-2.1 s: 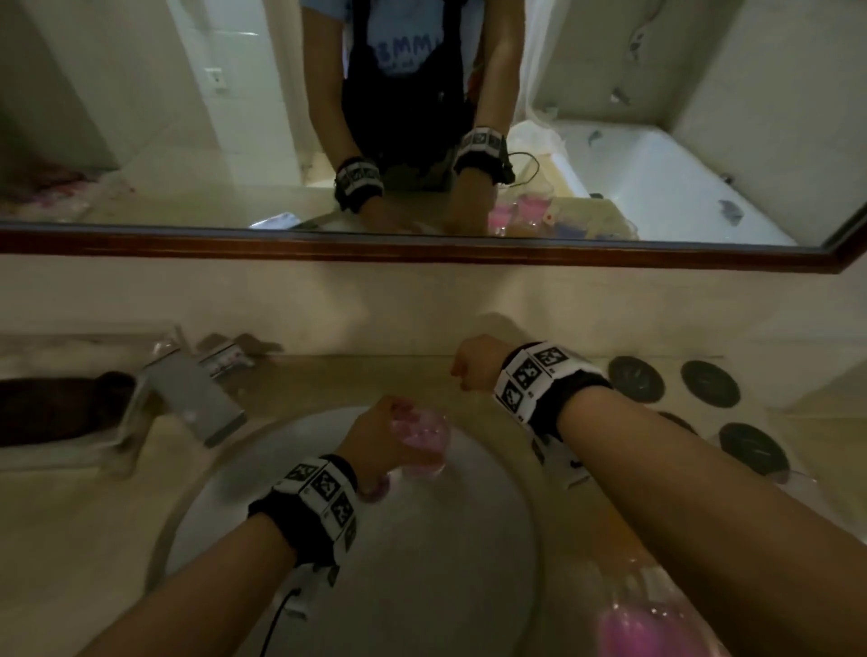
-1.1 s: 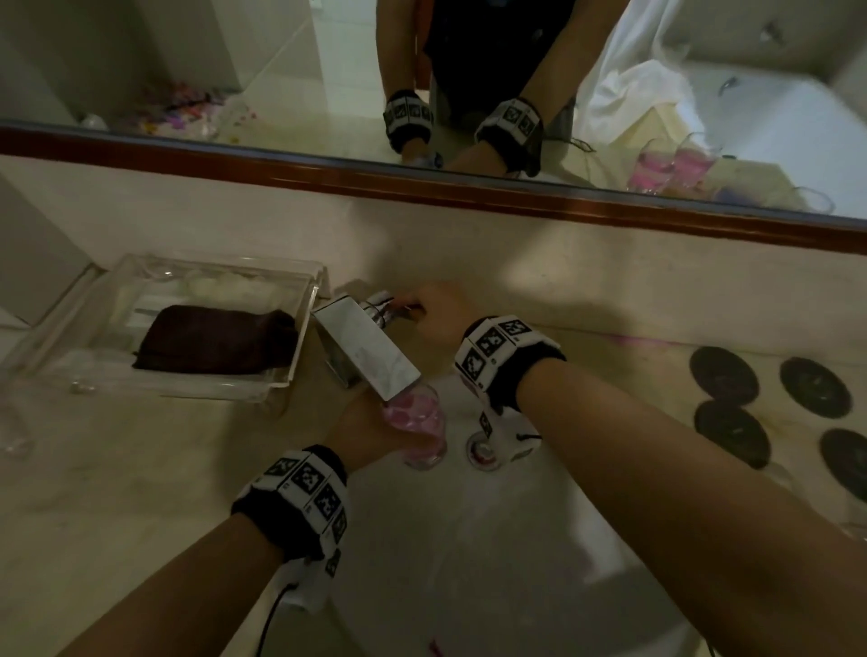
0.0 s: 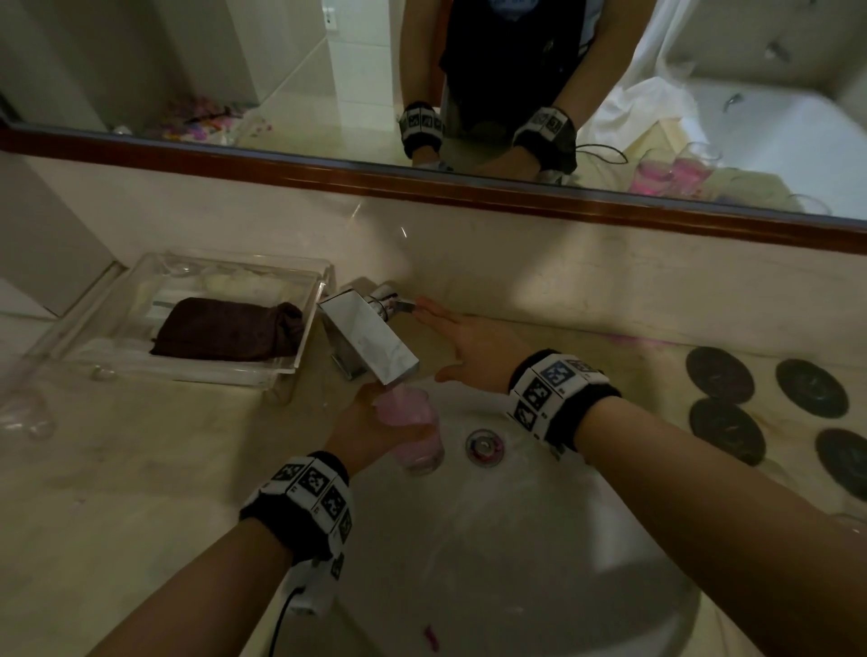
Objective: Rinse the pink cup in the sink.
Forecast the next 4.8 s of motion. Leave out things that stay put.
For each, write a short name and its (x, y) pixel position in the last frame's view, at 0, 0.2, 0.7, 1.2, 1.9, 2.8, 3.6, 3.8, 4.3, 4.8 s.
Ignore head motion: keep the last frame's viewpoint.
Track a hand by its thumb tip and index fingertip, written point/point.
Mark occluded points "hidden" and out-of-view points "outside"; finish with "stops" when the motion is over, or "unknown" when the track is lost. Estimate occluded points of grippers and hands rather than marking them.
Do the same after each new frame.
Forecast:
clear glass cup (pink): (410, 429) (410, 430) (413, 431) (418, 424) (414, 437) (418, 429) (417, 415) (418, 418) (469, 429) (657, 377)
left hand: (449, 423)/(402, 385) (440, 427)/(393, 390) (420, 398)/(405, 409) (407, 393)/(429, 415) (456, 400)/(396, 402) (400, 391)/(430, 404) (398, 389)/(426, 390) (404, 385)/(428, 384) (468, 368)/(498, 400) (701, 382)/(654, 361)
right hand: (434, 377)/(412, 307) (435, 373)/(413, 308) (438, 361)/(414, 310) (439, 353)/(413, 314) (439, 352)/(414, 317) (441, 352)/(414, 315) (434, 350)/(410, 314) (438, 357)/(406, 324) (509, 369)/(480, 333) (830, 524)/(802, 438)

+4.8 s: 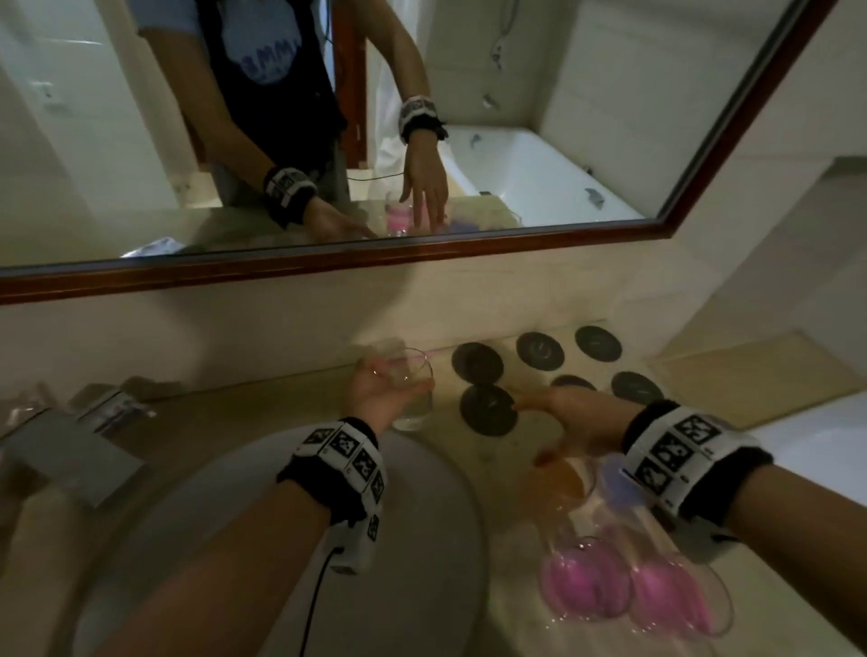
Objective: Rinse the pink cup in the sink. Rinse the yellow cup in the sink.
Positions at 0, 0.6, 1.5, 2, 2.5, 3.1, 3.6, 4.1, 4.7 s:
clear glass cup (pink): (408, 387) (436, 381) (428, 382) stops
clear glass cup (yellow-orange): (559, 485) (556, 481) (324, 474) (147, 564) (144, 548) (152, 532) (151, 535) (178, 541) (189, 527)
left hand: (436, 381)/(405, 374) (461, 392)/(421, 363) (375, 506)/(347, 465) (202, 562)/(147, 496) (55, 540)/(155, 509) (200, 530)/(191, 514) (172, 525)/(146, 511) (191, 497)/(196, 515) (181, 492)/(192, 504)
right hand: (529, 460)/(508, 400) (559, 514)/(531, 440) (328, 478)/(333, 442) (164, 442)/(139, 393) (161, 403)/(128, 399) (195, 446)/(138, 401) (198, 468)/(137, 403) (189, 463)/(139, 405) (193, 450)/(147, 409)

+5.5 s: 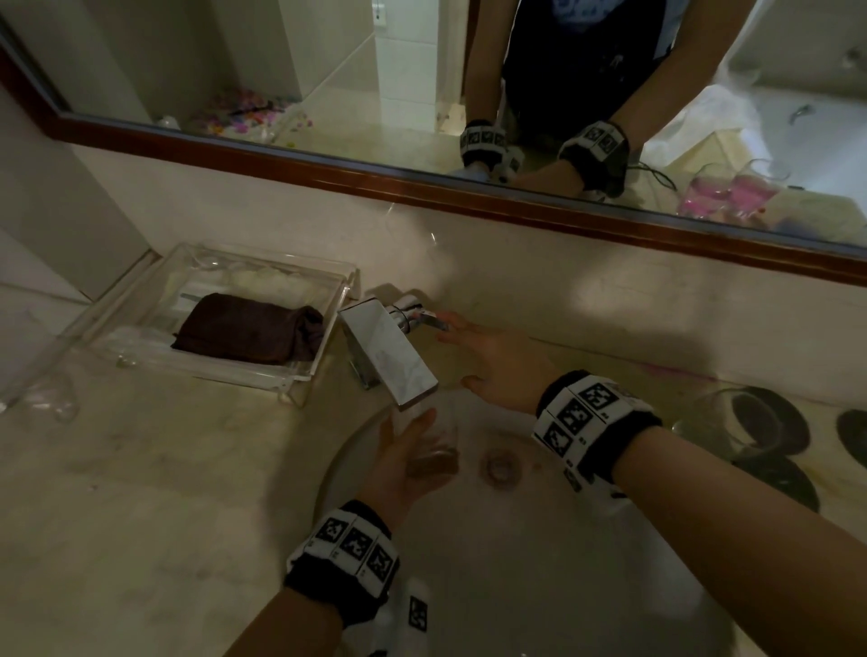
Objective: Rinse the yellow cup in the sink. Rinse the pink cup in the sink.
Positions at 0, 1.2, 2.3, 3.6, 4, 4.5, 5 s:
clear glass cup (yellow-orange): (427, 451) (431, 452) (428, 465) (820, 595) (854, 615) (856, 625) hidden
clear glass cup (pink): outside outside outside outside outside outside (747, 602)
chrome faucet handle: (428, 317) (428, 317) (422, 321) (461, 340) stops
left hand: (436, 416)/(436, 413) (415, 415)/(436, 415) (431, 413)/(443, 438) outside/(805, 535) (866, 636)/outside (822, 649)/(845, 541) (663, 606)/(691, 525)
right hand: (465, 378)/(433, 331) (468, 377)/(435, 333) (458, 375)/(422, 329) outside outside outside outside/(768, 565)

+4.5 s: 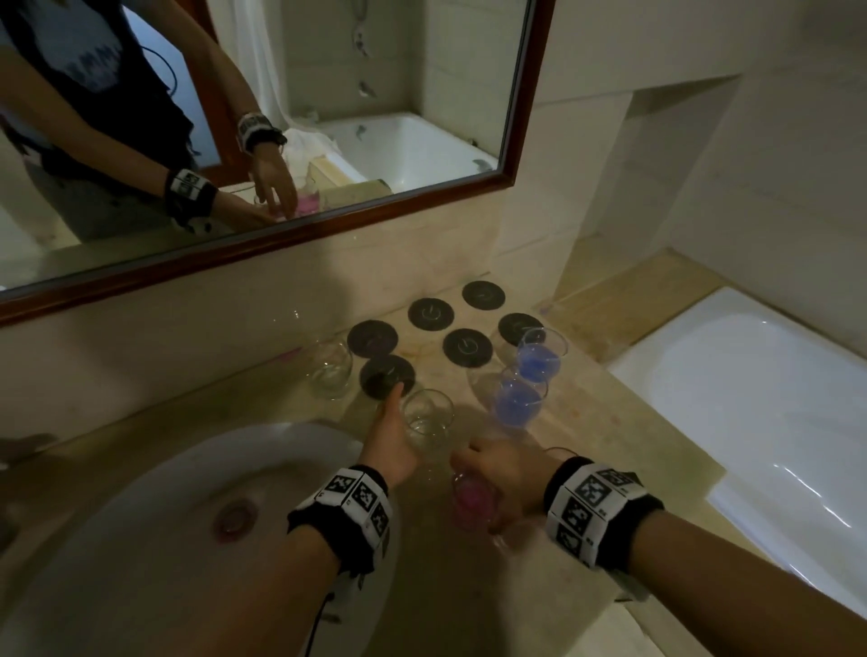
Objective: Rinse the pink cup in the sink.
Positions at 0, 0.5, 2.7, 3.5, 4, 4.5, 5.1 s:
clear glass cup (pink): (474, 499) (341, 469) (66, 589) (57, 579) (75, 574) (92, 577) (67, 593)
left hand: (421, 449)/(400, 382) (309, 511)/(296, 446) (38, 559)/(82, 534) (38, 536)/(66, 549) (49, 543)/(95, 543) (105, 524)/(68, 559) (70, 538)/(109, 545)
right hand: (491, 529)/(455, 462) (347, 503)/(321, 434) (40, 502)/outside (52, 473)/outside (48, 474)/(6, 474) (43, 475)/(6, 474) (48, 474)/(16, 476)

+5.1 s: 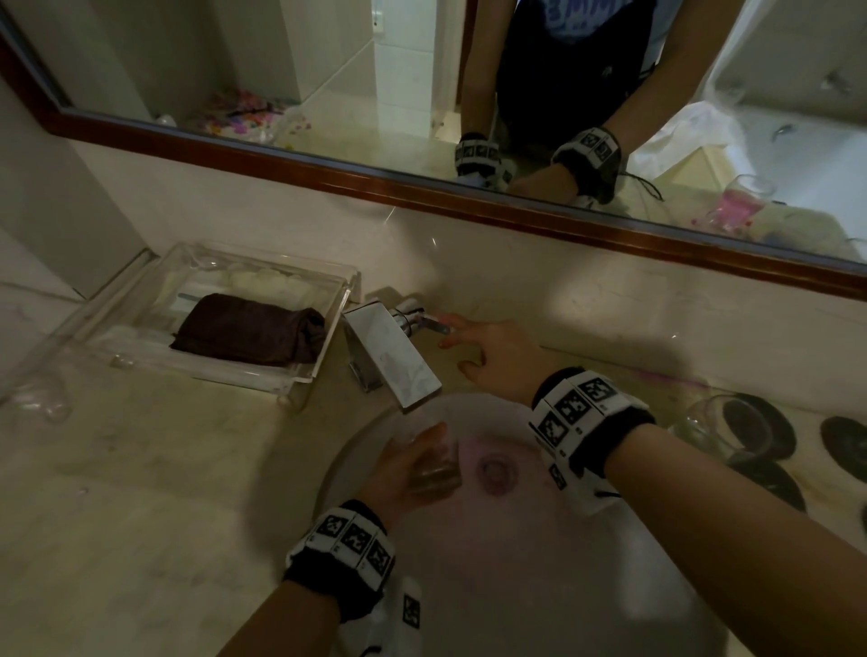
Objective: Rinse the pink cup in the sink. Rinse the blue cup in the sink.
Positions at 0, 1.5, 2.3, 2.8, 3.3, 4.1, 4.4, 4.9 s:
clear glass cup (pink): (425, 465) (425, 441) (479, 474) (633, 511) outside outside outside outside
left hand: (452, 429)/(452, 443) (414, 404)/(439, 414) (465, 436)/(486, 447) (672, 455)/(611, 459) outside outside outside outside
right hand: (463, 365)/(441, 348) (459, 345)/(433, 340) (528, 411)/(506, 373) (772, 549)/(733, 489) outside outside outside outside

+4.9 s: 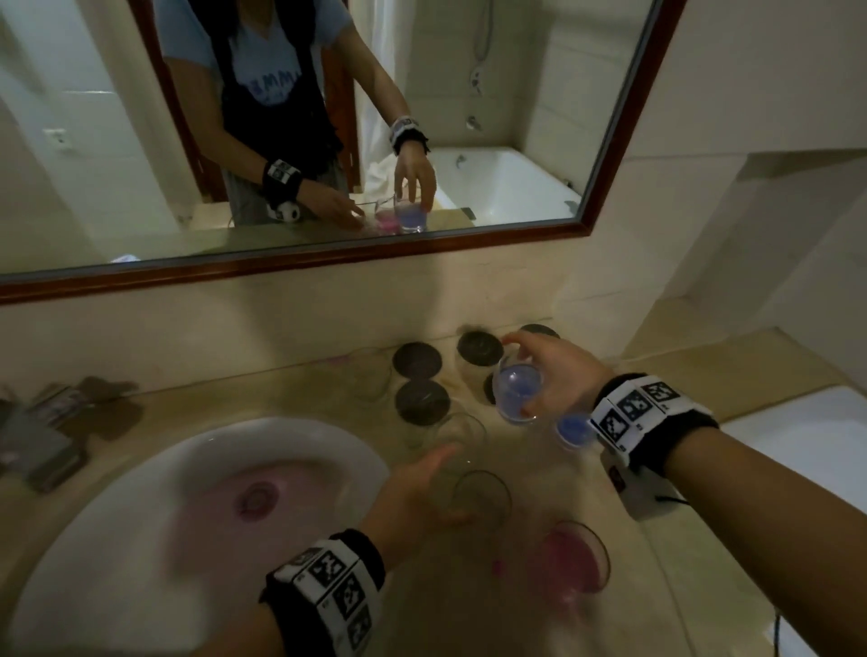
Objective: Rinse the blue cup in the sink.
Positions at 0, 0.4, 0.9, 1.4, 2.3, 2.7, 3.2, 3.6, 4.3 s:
clear glass cup (blue): (516, 389) (311, 419) (139, 512) (105, 515) (93, 506) (100, 513) (120, 533) (113, 518) (131, 520)
left hand: (476, 516)/(457, 438) (332, 457)/(298, 390) (167, 528)/(128, 466) (131, 531)/(91, 477) (131, 515)/(76, 476) (134, 514)/(85, 491) (132, 486)/(122, 505) (116, 478)/(134, 495) (160, 479)/(142, 489)
right hand: (516, 415)/(500, 340) (308, 435)/(290, 332) (133, 416)/(142, 385) (91, 403)/(65, 399) (108, 427)/(70, 398) (126, 421)/(82, 408) (126, 419)/(94, 416) (128, 416)/(97, 417) (127, 417)/(104, 424)

